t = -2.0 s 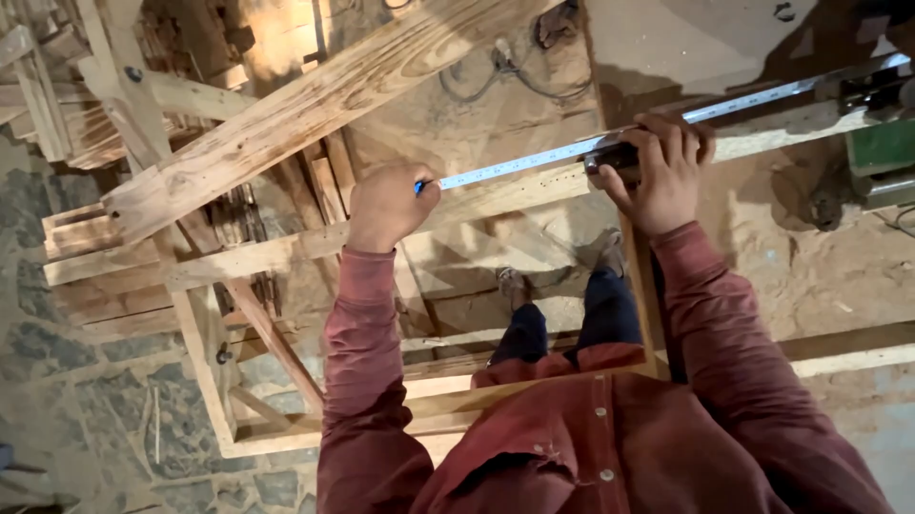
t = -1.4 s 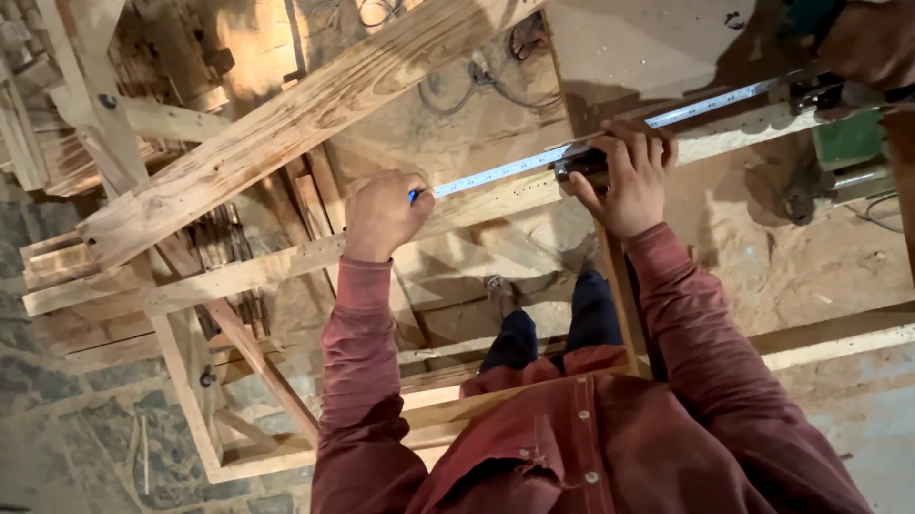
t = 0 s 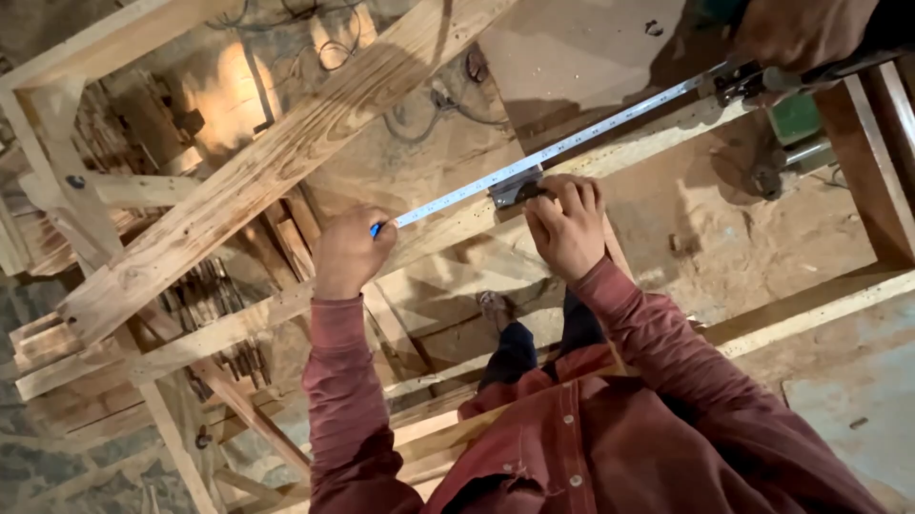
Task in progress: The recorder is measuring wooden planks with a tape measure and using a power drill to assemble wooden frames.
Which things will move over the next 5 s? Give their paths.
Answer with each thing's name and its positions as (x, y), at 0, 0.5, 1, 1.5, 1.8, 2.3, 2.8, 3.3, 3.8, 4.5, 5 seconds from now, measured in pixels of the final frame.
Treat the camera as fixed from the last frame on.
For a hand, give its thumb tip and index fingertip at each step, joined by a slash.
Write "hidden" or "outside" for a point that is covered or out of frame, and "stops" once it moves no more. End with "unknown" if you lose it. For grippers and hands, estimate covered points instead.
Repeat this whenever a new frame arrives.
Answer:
metal butt hinge: (518, 188) (511, 196) (509, 199) (473, 210) (465, 213) (445, 228) (438, 219) (440, 218) (426, 222) (422, 220) (435, 216)
left hand: (394, 225)/(388, 225) (395, 227)/(390, 225) (397, 225)/(388, 227) (392, 226)/(389, 226) (390, 228)/(390, 228) (388, 228)/(388, 227) (387, 221)/(386, 221) (388, 218)/(388, 219) (397, 215)/(381, 209) (392, 210)/(387, 203) (400, 225)/(391, 212)
right hand: (528, 210)/(533, 205) (522, 216)/(521, 192) (522, 205)/(514, 184) (489, 224)/(478, 201) (481, 229)/(468, 204) (460, 249)/(445, 214) (451, 254)/(440, 213) (446, 257)/(435, 231) (437, 259)/(430, 237) (441, 250)/(431, 233) (457, 251)/(435, 226)

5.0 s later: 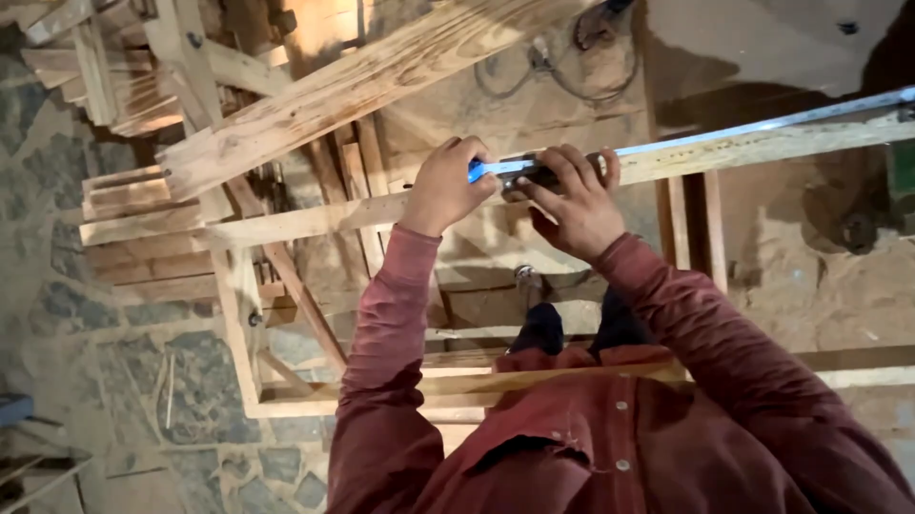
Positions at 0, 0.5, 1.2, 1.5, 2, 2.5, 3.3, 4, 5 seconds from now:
blue tape measure: (478, 171) (396, 185) (401, 184) (406, 183) (409, 187) (413, 188) (419, 192) (401, 196) (449, 186)
metal butt hinge: (526, 176) (522, 178) (522, 176) (526, 175) (526, 181) (472, 185) (450, 190) (434, 197) (482, 188)
left hand: (489, 176)/(484, 161) (408, 188)/(408, 178) (416, 183)/(410, 181) (421, 181)/(413, 182) (422, 183)/(416, 182) (422, 187)/(416, 187) (427, 190)/(419, 169) (415, 200)/(408, 191) (462, 187)/(460, 181)
right hand: (536, 218)/(523, 186) (528, 214)/(518, 186) (529, 214)/(521, 186) (522, 209)/(518, 186) (533, 186)/(514, 152) (479, 199)/(470, 166) (454, 203)/(452, 167) (442, 200)/(443, 180) (491, 205)/(491, 174)

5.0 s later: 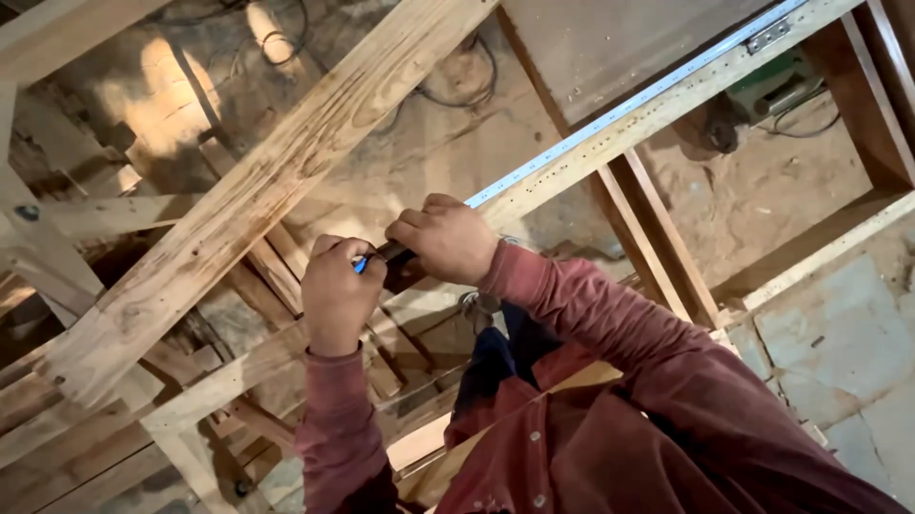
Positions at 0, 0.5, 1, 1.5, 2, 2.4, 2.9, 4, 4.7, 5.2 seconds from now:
right hand: (411, 264)/(397, 237) (403, 278)/(401, 213) (393, 286)/(387, 238) (398, 269)/(384, 236) (397, 286)/(383, 241) (402, 281)/(386, 236) (403, 280)/(385, 238) (404, 262)/(389, 234) (400, 275)/(386, 234) (398, 264)/(392, 230)

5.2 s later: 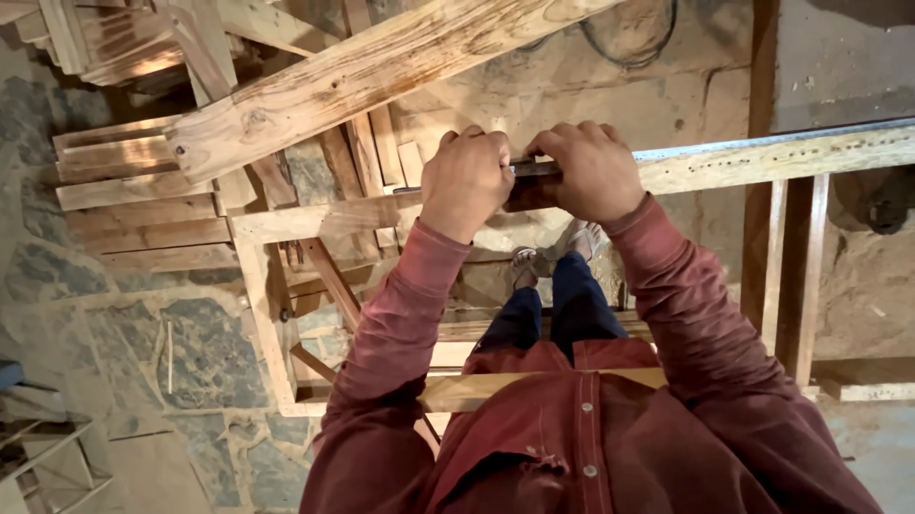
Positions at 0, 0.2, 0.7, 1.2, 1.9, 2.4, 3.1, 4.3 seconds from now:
blue tape measure: (506, 171) (506, 170) (506, 168) (506, 166) (515, 170) (517, 150) (490, 157) (455, 166)
metal butt hinge: (535, 173) (535, 173) (536, 171) (536, 170) (539, 171) (532, 153) (519, 148) (510, 152)
left hand: (501, 169)/(501, 163) (503, 170)/(502, 160) (503, 168)/(503, 160) (505, 166)/(503, 161) (522, 177)/(516, 160) (526, 154)/(518, 150) (499, 161)/(487, 155) (489, 175)/(478, 129)
right hand: (523, 191)/(535, 153) (532, 181)/(533, 155) (535, 177)/(534, 152) (524, 190)/(534, 150) (535, 166)/(533, 151) (531, 145)/(528, 129) (537, 157)/(536, 138) (552, 168)/(549, 110)

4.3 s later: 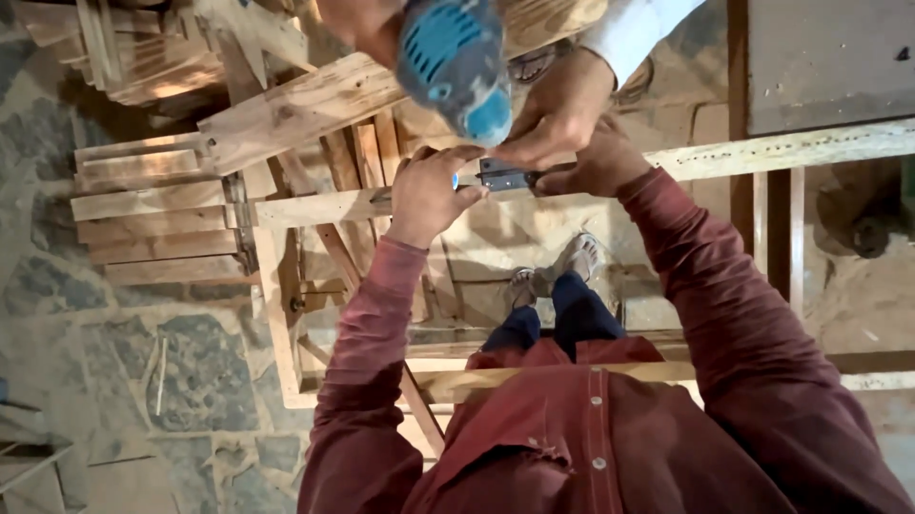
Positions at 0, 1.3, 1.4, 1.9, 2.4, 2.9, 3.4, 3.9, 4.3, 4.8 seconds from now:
blue tape measure: (455, 181) hidden hidden (458, 163) (453, 160) (447, 157) (448, 157) (448, 157) (460, 159) (459, 152)
metal butt hinge: (506, 176) hidden hidden (513, 179) (524, 163) (502, 168) (507, 168) (507, 172) (512, 175) (518, 161)
left hand: (486, 191)/(478, 150) (455, 185)/(469, 117) (440, 173)/(442, 103) (470, 194)/(460, 160) (466, 191)/(469, 146) (466, 185)/(463, 138) (474, 177)/(468, 143) (467, 175)/(460, 152) (477, 174)/(467, 156) (480, 165)/(474, 146)
right hand: (544, 191)/(542, 140) (545, 176)/(549, 114) (550, 135)/(556, 97) (555, 180)/(548, 139) (572, 162)/(587, 162) (550, 148)/(532, 158) (555, 164)/(542, 146) (553, 173)/(546, 136) (553, 171)/(550, 133) (554, 163)/(547, 126)

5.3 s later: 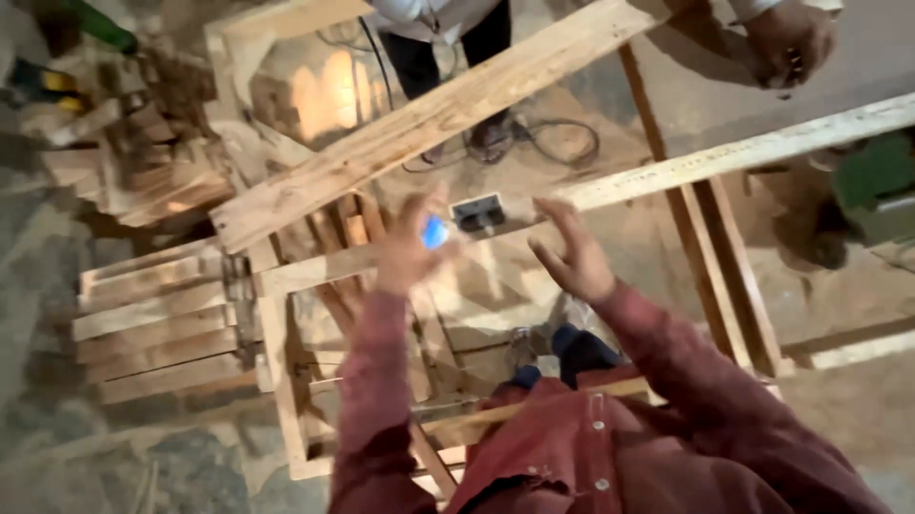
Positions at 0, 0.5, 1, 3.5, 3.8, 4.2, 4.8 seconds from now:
blue tape measure: (432, 231) (513, 302) (397, 279) (419, 260) (421, 255) stops
left hand: (468, 247)/(445, 191) (542, 331)/(519, 251) (382, 275)/(380, 268) (428, 256)/(422, 258) (431, 251)/(424, 251) stops
right hand: (533, 242)/(535, 202) (550, 299)/(552, 305) outside/(909, 236) unknown

